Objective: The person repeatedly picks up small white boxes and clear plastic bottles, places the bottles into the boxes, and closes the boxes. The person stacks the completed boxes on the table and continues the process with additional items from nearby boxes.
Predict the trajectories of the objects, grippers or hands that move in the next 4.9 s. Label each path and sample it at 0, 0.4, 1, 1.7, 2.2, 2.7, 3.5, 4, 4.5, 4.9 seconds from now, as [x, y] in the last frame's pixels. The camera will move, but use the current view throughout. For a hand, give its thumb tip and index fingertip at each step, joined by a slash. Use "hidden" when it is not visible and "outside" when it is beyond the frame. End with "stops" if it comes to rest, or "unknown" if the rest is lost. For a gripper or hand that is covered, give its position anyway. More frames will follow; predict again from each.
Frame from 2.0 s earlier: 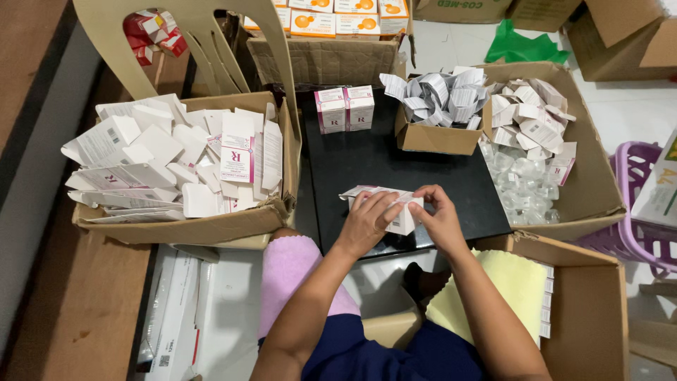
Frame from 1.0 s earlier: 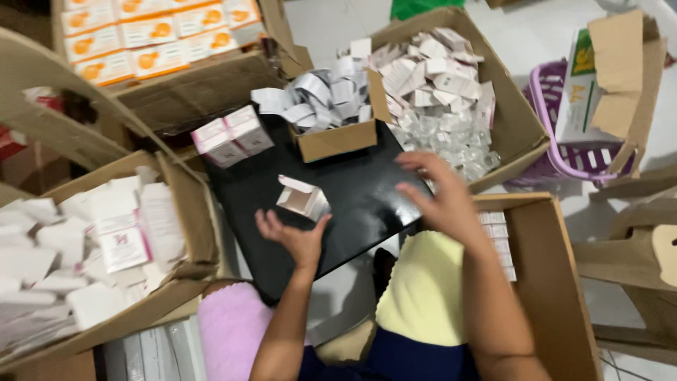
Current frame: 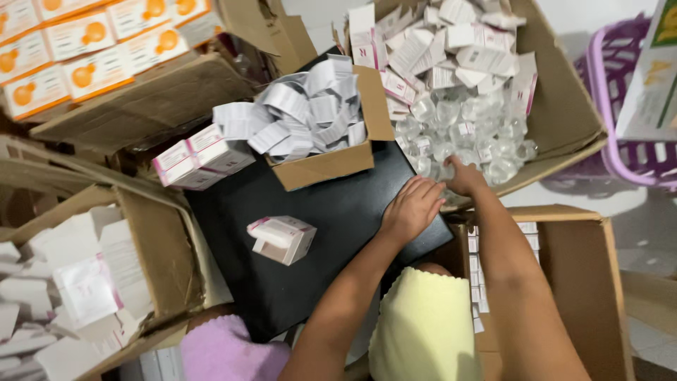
clear plastic bottle: [449, 175] [427, 202] [273, 291] [264, 258] [242, 284] [254, 273] [270, 275] [272, 273] [273, 266] [289, 260]
folded paper leaflet: hidden hidden [334, 103] [295, 302] [262, 309] [279, 284] [276, 288] [279, 285] [278, 278] [293, 273]
left hand: [441, 202]/[441, 185] [430, 234]/[403, 182] [294, 306]/[259, 278] [287, 263]/[244, 249] [260, 320]/[257, 303] [261, 295]/[235, 266] [282, 299]/[254, 264] [285, 297]/[256, 256] [283, 285]/[253, 263] [287, 279]/[274, 263]
right hand: [441, 185]/[448, 164] [421, 220]/[447, 182] [331, 129]/[334, 120] [276, 315]/[270, 319] [271, 314]/[266, 307] [289, 287]/[286, 281] [291, 287]/[283, 261] [293, 278]/[287, 260] [295, 270]/[292, 255] [298, 275]/[300, 246]

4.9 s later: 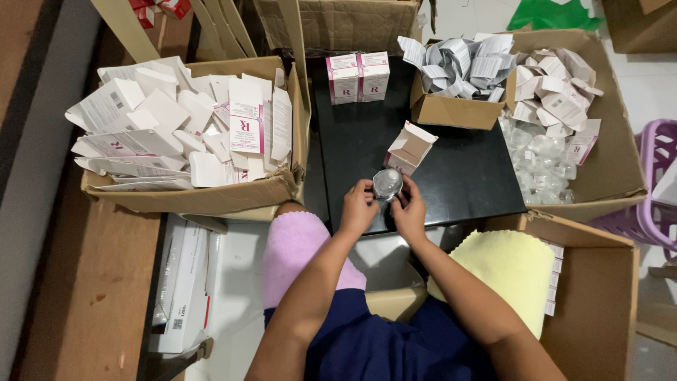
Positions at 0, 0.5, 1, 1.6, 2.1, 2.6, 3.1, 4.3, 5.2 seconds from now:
white and pink product box: [409, 148] [409, 148] [409, 148] [408, 179] [407, 181] [407, 185] [409, 183] [402, 163] [401, 164]
clear plastic bottle: [387, 184] [393, 183] [435, 171] [440, 164] [419, 185] [410, 186] [412, 184] hidden [399, 169]
folded paper leaflet: [386, 196] [391, 195] [423, 171] [428, 161] [409, 185] [401, 186] hidden hidden hidden
left hand: [376, 201]/[372, 184] [370, 197]/[369, 187] [417, 178]/[392, 145] [403, 198]/[402, 166] [390, 195]/[397, 157] [388, 197]/[401, 162] [392, 201]/[403, 162] [398, 194]/[382, 150] [396, 192]/[380, 150]
right hand: [391, 197]/[402, 175] [380, 196]/[407, 171] [419, 190]/[436, 163] [423, 180]/[446, 152] [420, 200]/[425, 165] [409, 202]/[413, 167] [405, 199]/[419, 172] [401, 178]/[388, 166] [420, 188]/[401, 186]

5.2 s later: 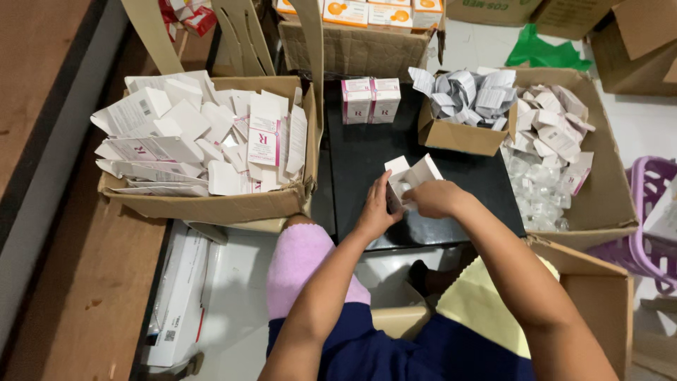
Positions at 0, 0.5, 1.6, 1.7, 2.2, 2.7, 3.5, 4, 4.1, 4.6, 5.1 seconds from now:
right hand: [425, 207]/[406, 205] [420, 210]/[411, 209] [421, 215]/[416, 213] [421, 215]/[410, 210] [418, 197]/[408, 183] [416, 206]/[414, 184] [407, 193]/[407, 182] [409, 193]/[408, 183] [405, 192]/[402, 182] [413, 185]/[417, 179] [402, 198]/[406, 191]

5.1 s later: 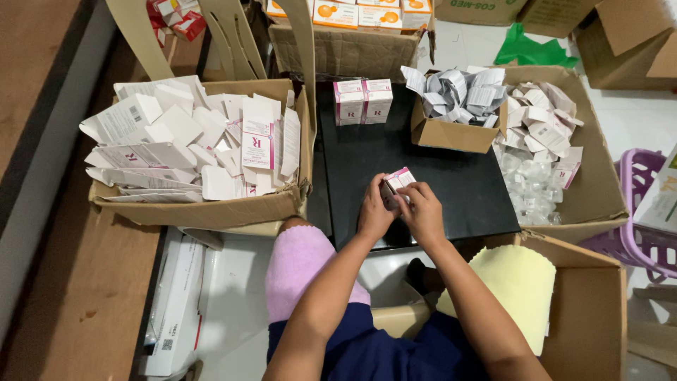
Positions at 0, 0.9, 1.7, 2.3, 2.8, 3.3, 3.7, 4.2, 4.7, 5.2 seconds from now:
white and pink product box: [398, 186] [400, 186] [405, 182] [412, 160] [416, 126] [411, 95] [406, 94] [415, 98] stops
small cardboard box of leaflets: [456, 110] [456, 110] [456, 110] [458, 112] [472, 103] [475, 108] [466, 109] [467, 106] [475, 106] [475, 106]
white and pink product box: hidden hidden hidden hidden hidden hidden hidden hidden [502, 118] [478, 129]
left hand: [403, 203]/[382, 173] [402, 201]/[383, 176] [408, 207]/[395, 182] [412, 179]/[404, 162] [417, 144]/[413, 123] [415, 103]/[415, 94] [411, 109]/[411, 92] [446, 168]/[449, 157] [529, 184]/[532, 179] [521, 175]/[525, 162]
right hand: [396, 197]/[400, 190] [400, 198]/[403, 196] [418, 188]/[424, 182] [465, 137]/[471, 129] [460, 127]/[467, 125] [444, 117]/[451, 121] [437, 116]/[442, 119] [483, 159]/[482, 147] [514, 197]/[514, 191] [472, 155]/[469, 148]

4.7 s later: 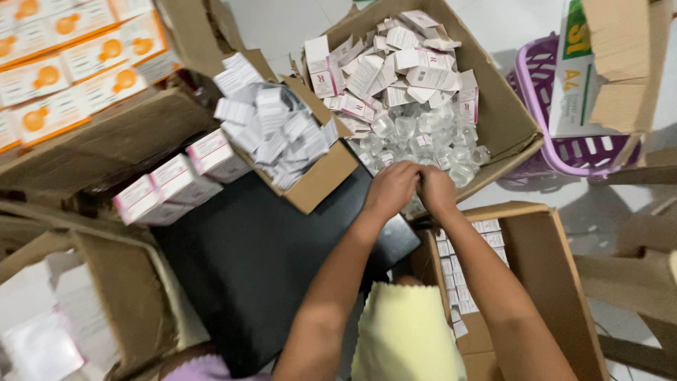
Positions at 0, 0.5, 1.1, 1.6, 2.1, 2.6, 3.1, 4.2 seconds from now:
white and pink product box: [352, 108] [356, 101] [434, 156] [434, 148] [429, 211] [239, 298] [224, 308] [218, 328]
clear plastic bottle: hidden hidden hidden hidden [453, 224] [291, 330] outside outside
left hand: [418, 178]/[419, 170] [405, 169]/[403, 152] [423, 183]/[418, 139] [417, 168]/[411, 161] [396, 223]/[382, 211] [220, 313]/[209, 290] [260, 353]/[195, 291] [257, 315]/[207, 322]
right hand: [419, 178]/[417, 170] [367, 127]/[362, 118] [436, 155]/[436, 144] [445, 172]/[443, 168] [452, 195]/[449, 178] [312, 270]/[301, 249] [251, 303]/[252, 251] [248, 313]/[242, 303]

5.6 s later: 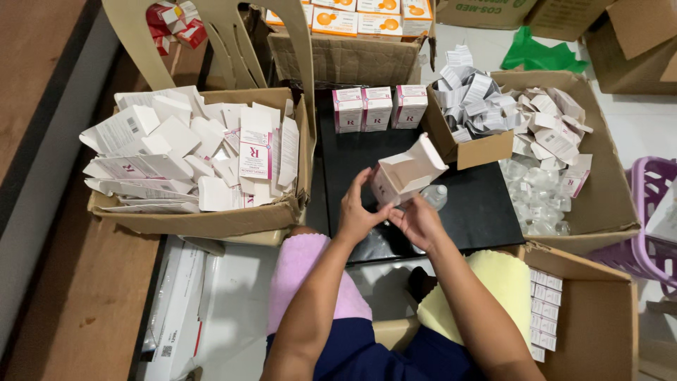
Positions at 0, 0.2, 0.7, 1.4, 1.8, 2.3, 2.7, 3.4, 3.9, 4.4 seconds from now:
white and pink product box: [405, 175] [376, 155] [367, 169] stops
clear plastic bottle: [434, 197] [434, 197] [434, 197] [434, 197] [431, 199] [433, 206] [428, 204] [427, 209] [432, 208] [433, 205]
folded paper leaflet: hidden hidden hidden [518, 100] [467, 199] [439, 184] [425, 189] [429, 200] [427, 216] [430, 215]
left hand: [391, 205]/[363, 166] [375, 190]/[345, 164] [379, 196]/[339, 176] [409, 218]/[390, 191] [436, 218]/[418, 186] [445, 240]/[428, 189] [432, 200]/[404, 173] [423, 226]/[414, 201] [421, 227]/[417, 208] [421, 228]/[415, 207]
right hand: [413, 189]/[395, 186] [403, 199]/[405, 185] [502, 141]/[506, 140] [539, 112]/[542, 110] [494, 193]/[499, 192] [452, 194]/[458, 196] [439, 197]/[445, 199] [448, 207]/[447, 200] [427, 223]/[443, 205] [416, 223]/[449, 196]

